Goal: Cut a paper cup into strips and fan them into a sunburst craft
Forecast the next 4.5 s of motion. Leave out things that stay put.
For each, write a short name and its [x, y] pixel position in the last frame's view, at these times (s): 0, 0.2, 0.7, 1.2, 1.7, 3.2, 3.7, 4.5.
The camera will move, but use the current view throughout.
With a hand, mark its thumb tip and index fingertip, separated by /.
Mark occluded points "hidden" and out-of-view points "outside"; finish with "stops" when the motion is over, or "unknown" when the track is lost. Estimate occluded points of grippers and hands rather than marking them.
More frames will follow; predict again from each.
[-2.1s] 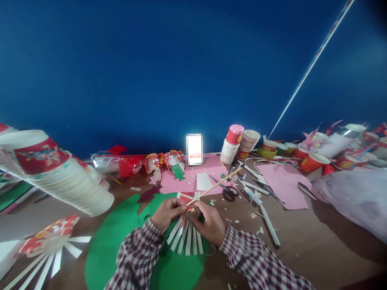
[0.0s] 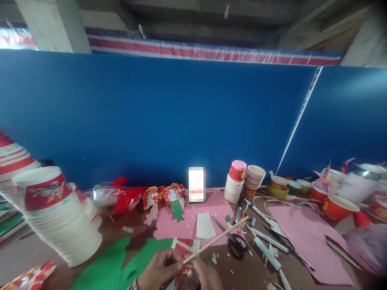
red and white paper cup craft with fanned strips: [184, 279] [184, 279] [184, 281] [184, 281] [184, 281] [184, 283] [184, 282] [181, 288]
right hand: [181, 289]/[182, 260] outside/[181, 260] outside/[182, 260] outside/[182, 258] outside/[182, 258] [180, 286]/[181, 267] [180, 284]/[181, 268] [198, 273]/[197, 276]

